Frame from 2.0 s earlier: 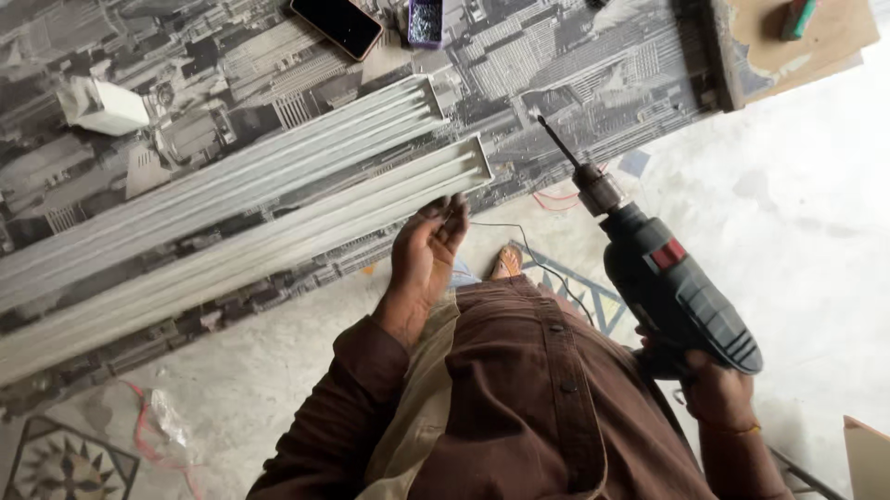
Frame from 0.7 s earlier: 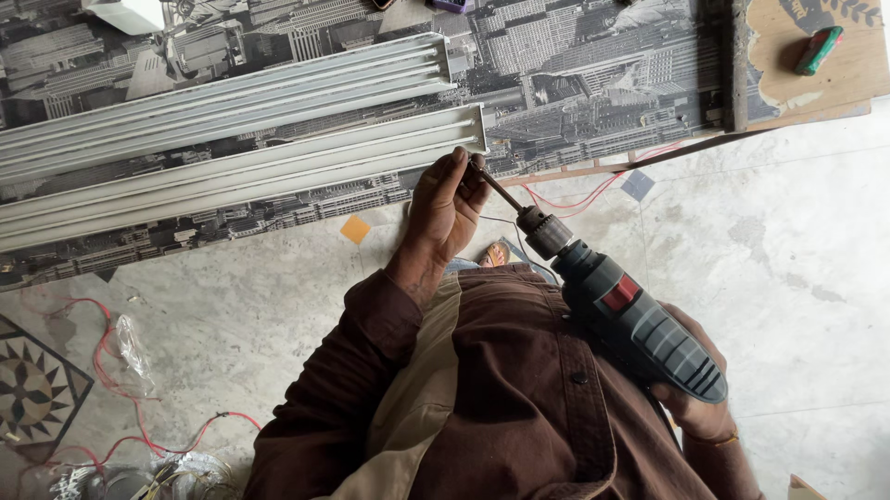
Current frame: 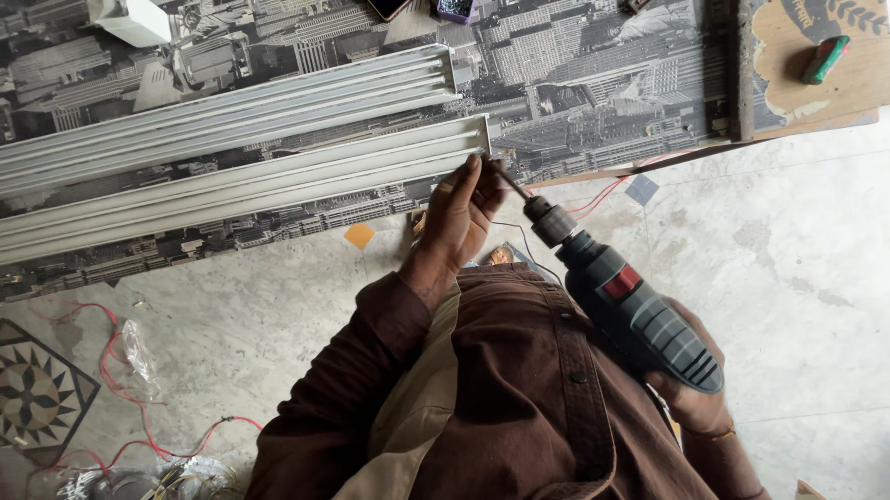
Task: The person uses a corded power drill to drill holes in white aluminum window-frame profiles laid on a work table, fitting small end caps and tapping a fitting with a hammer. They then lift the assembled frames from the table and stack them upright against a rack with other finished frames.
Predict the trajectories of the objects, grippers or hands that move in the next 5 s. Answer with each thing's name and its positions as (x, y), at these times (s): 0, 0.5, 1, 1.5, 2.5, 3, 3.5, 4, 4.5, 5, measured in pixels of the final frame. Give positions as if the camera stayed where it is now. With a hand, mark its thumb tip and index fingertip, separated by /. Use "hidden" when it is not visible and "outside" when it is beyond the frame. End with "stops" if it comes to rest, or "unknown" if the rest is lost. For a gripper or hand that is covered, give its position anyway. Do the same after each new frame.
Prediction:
corded power drill: (626, 299) (632, 236) (599, 172) (598, 127) (518, 72) (504, 63) (495, 62) (474, 63) (509, 82) (486, 53)
left hand: (472, 166)/(485, 167) (418, 120)/(399, 67) (406, 135)/(399, 66) (404, 141)/(398, 72) (444, 132)/(425, 57) (445, 127)/(424, 56) (447, 130)/(427, 60) (443, 132)/(429, 64) (438, 114)/(427, 63) (442, 121)/(429, 67)
right hand: (651, 374)/(660, 300) (643, 295)/(648, 256) (606, 221)/(625, 183) (618, 168)/(642, 131) (536, 112)/(560, 43) (518, 99)/(540, 30) (502, 101)/(528, 31) (488, 88)/(500, 21) (550, 81)/(533, 38) (518, 51)/(496, 19)

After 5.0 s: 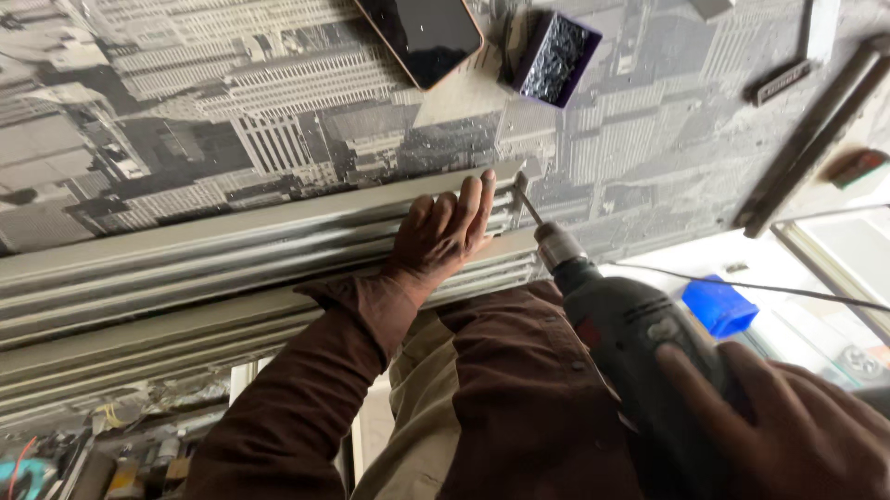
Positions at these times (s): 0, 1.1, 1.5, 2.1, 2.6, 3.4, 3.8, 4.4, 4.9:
corded power drill: (633, 347) (794, 491) outside outside (816, 423) (824, 260) (810, 213) (820, 273) (820, 273)
small gray metal piece: hidden hidden hidden hidden hidden (597, 219) (569, 75) (573, 236) (621, 266)
left hand: (486, 224)/(486, 173) (509, 236)/(479, 166) (580, 271)/(605, 269) (589, 385)/(599, 378) (607, 299)/(604, 291) (575, 170)/(572, 159) (572, 42)/(538, 11) (464, 281)/(467, 244) (460, 287)/(467, 244)
right hand: (694, 430)/(672, 349) (724, 411)/(773, 336) (677, 425)/(703, 345) (717, 448)/(713, 387) (787, 304)/(743, 253) (805, 146)/(755, 139) (779, 136)/(746, 151) (568, 222)/(558, 207) (618, 222)/(619, 215)

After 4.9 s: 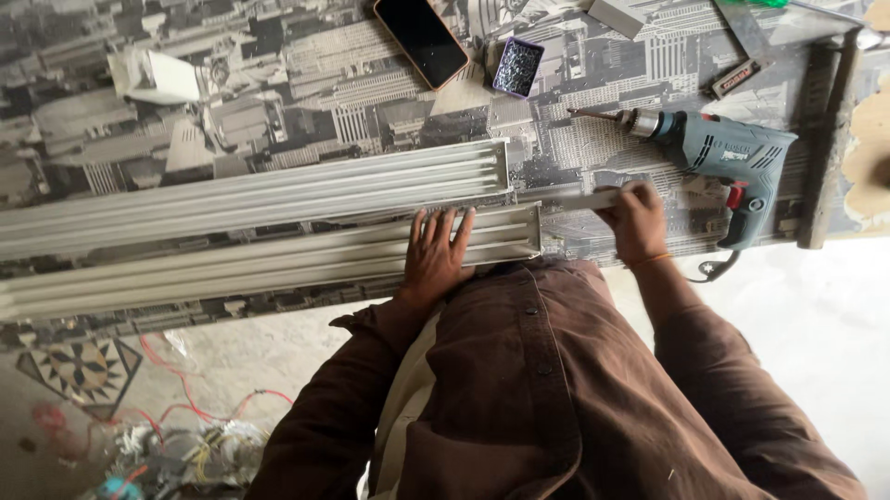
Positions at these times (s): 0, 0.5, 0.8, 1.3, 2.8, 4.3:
white ribbed aluminum profile: (264, 265) (264, 265) (264, 265) (264, 265) (329, 238) (232, 195)
small gray metal piece: (584, 201) (528, 152) (536, 150) (672, 77) outside outside
left hand: (474, 268)/(470, 210) (434, 211)/(423, 138) (428, 212)/(421, 144) (448, 206)/(424, 153) (273, 280)/(285, 238) (165, 211)/(185, 216)
right hand: (601, 193)/(604, 190) (510, 150)/(527, 146) (542, 146)/(551, 147) (664, 37)/(660, 41) (552, 201)/(522, 169) (534, 116)/(529, 92)

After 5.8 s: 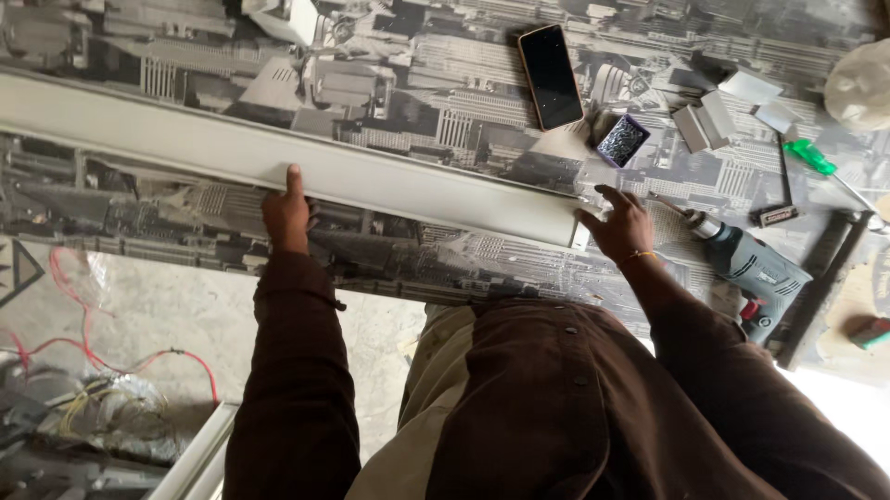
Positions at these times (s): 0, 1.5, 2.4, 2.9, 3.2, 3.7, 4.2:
white ribbed aluminum profile: (292, 160) (353, 350) outside outside outside outside outside
white ribbed aluminum profile: (292, 185) (418, 403) outside outside outside outside outside
left hand: (293, 155)/(308, 190) (218, 378)/(193, 352) outside outside outside outside outside
right hand: (573, 214)/(598, 187) (528, 330)/(519, 282) (503, 422)/(483, 403) (388, 467)/(377, 451) outside outside outside

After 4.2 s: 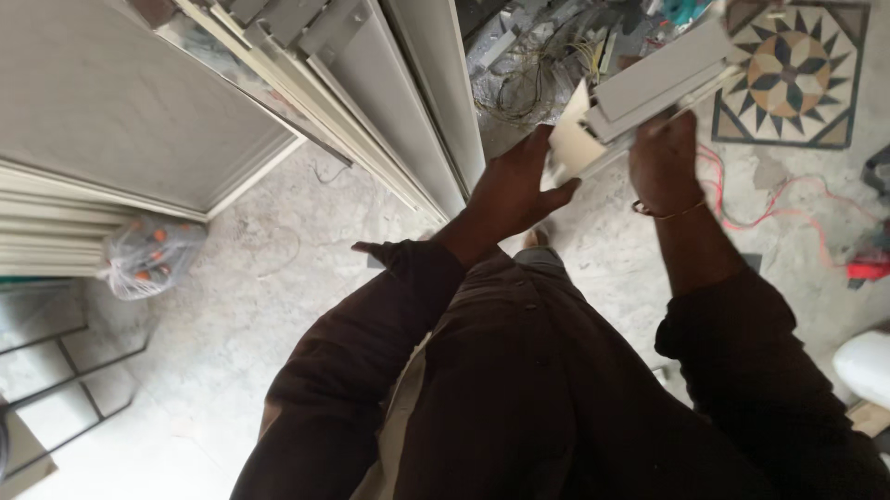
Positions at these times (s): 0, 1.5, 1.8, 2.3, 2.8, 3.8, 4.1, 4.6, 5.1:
white ribbed aluminum profile: (654, 111) (447, 36) (446, 21) (440, 25) (437, 43) (528, 62) (572, 131) (817, 187) outside
white ribbed aluminum profile: (654, 76) outside outside outside outside (524, 27) (577, 102) (888, 156) outside
nested pair of white aluminum profiles: hidden outside outside outside outside (490, 2) (549, 73) outside outside
left hand: (577, 190)/(554, 131) (460, 99)/(420, 78) (473, 103)/(425, 80) (474, 73)/(402, 79) (451, 55)/(380, 66) (511, 116)/(430, 76) (540, 174)/(484, 98) (770, 209)/(768, 93) outside
right hand: (640, 108)/(632, 84) (451, 1)/outside outside outside outside (545, 66)/(531, 6) (567, 153)/(566, 111) (793, 193)/(844, 133) outside

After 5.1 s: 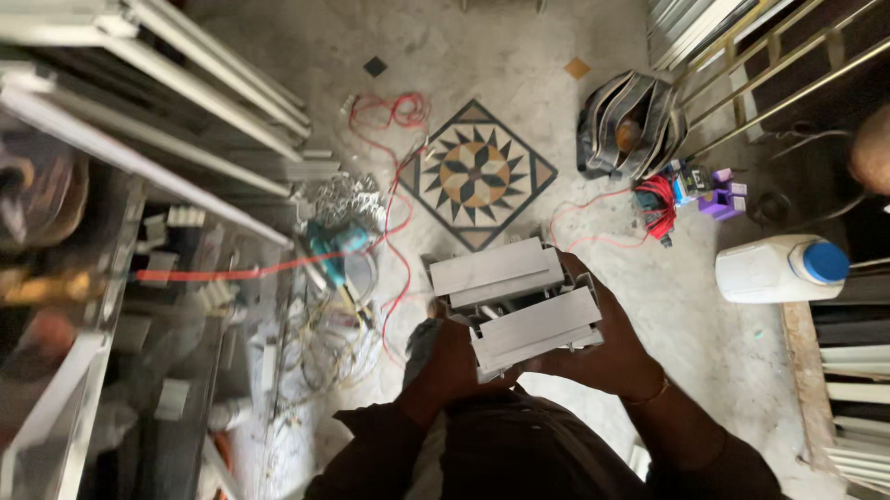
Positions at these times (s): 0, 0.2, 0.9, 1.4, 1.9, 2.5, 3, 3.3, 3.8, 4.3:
white ribbed aluminum profile: (537, 331) (516, 195) outside outside outside outside outside outside outside outside
white ribbed aluminum profile: (533, 314) (509, 156) outside outside outside outside outside stops
nested pair of white aluminum profiles: (494, 272) (475, 115) outside outside outside outside stops
left hand: (521, 388)/(499, 300) (505, 244)/(495, 186) outside outside outside outside outside outside outside outside
right hand: (525, 364)/(541, 261) (505, 178)/(522, 91) outside outside outside outside outside outside outside outside

